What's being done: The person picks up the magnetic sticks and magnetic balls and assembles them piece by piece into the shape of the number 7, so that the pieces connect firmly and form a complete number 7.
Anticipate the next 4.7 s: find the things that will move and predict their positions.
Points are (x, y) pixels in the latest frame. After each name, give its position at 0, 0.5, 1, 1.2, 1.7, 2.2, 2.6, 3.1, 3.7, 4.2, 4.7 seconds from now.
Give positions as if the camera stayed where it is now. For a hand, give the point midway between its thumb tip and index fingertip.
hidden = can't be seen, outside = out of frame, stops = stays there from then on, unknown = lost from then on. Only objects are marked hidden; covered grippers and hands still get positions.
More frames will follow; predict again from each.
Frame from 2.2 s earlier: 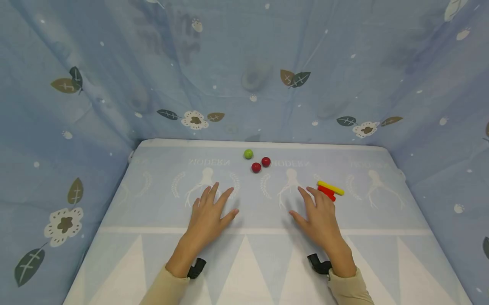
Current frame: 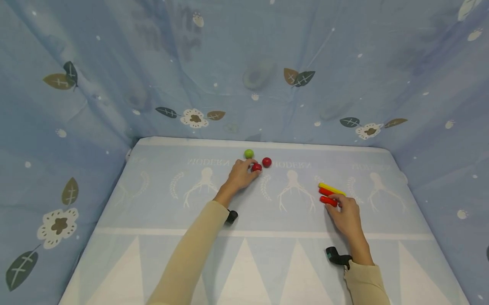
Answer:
red magnetic ball: (257, 168) (256, 167) (251, 170) (243, 174) (229, 190) (225, 200) stops
short red magnetic stick: (329, 201) (328, 201) (321, 193) (313, 188) (287, 185) (263, 192) (253, 196) (244, 198) (238, 201) stops
left hand: (256, 168) (256, 168) (251, 171) (243, 175) (228, 191) (226, 200) stops
right hand: (327, 202) (327, 202) (320, 194) (310, 190) (284, 187) (262, 194) (252, 198) (240, 200) (236, 203) (239, 199) (257, 178)

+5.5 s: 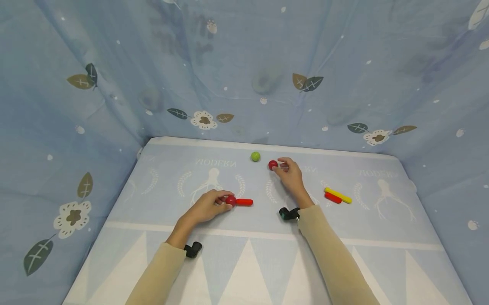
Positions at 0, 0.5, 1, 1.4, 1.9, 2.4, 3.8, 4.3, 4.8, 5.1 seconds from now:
red magnetic ball: (273, 164) (273, 164) (273, 165) (271, 172) (267, 191) (261, 202) stops
right hand: (274, 163) (271, 165) (270, 166) (269, 174) (264, 192) (258, 203) (258, 202) (261, 201) (298, 195) (322, 196)

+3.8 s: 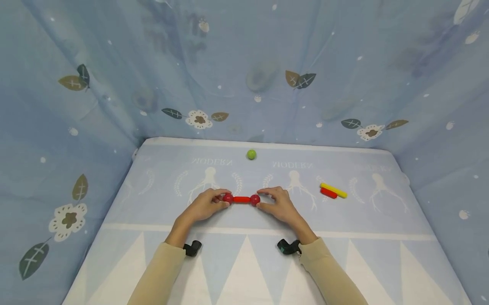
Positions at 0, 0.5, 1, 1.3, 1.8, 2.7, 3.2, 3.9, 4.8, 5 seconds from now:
short red magnetic stick: (329, 193) (329, 193) (329, 193) (329, 193) (328, 193) (324, 194) (305, 195) (257, 209) (233, 229) (232, 229)
right hand: (255, 200) (257, 198) (294, 191) (317, 191) (330, 194) (325, 196) (305, 198) (258, 212) (232, 231) (232, 231)

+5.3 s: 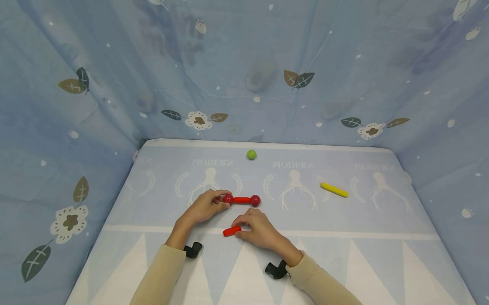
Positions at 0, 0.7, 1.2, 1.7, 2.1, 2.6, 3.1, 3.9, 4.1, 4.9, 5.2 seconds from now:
long yellow magnetic stick: (334, 190) (334, 190) (334, 190) (334, 190) (334, 190) (329, 188) (332, 187) (328, 186) (324, 187) (293, 196) (279, 204)
right hand: (232, 232) (239, 226) (269, 212) (304, 199) (329, 187) (328, 184) (327, 187) (324, 181) (320, 181) (293, 191) (280, 199)

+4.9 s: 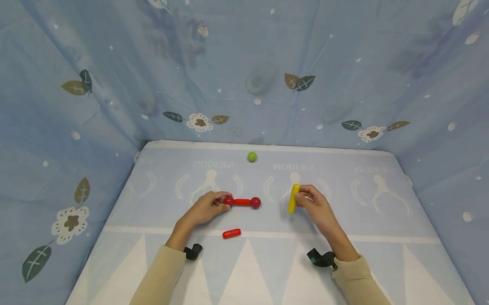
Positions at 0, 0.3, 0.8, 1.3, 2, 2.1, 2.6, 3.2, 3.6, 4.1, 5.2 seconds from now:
short red magnetic stick: (231, 234) (231, 234) (231, 234) (231, 234) (231, 234) (231, 234) (231, 234) (231, 234) (231, 233) (232, 233) (237, 242)
long yellow magnetic stick: (293, 198) (279, 206) (261, 218) (252, 224) (249, 221) stops
left hand: (229, 203) (228, 203) (229, 203) (229, 203) (228, 202) (228, 202) (225, 200) (228, 222) (233, 234) (232, 236) (236, 247)
right hand: (293, 193) (280, 200) (262, 212) (253, 219) (249, 217) stops

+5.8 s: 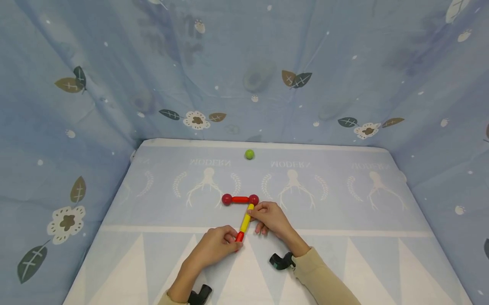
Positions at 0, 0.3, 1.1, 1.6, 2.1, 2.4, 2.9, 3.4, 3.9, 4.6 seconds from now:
green magnetic ball: (249, 154) (249, 154) (249, 154) (249, 154) (249, 154) (250, 154) (250, 154) (247, 157) (232, 189) (228, 245)
left hand: (239, 243) (239, 242) (237, 235) (233, 178) (242, 152) (246, 152) (247, 154) (244, 157) (229, 191) (225, 245)

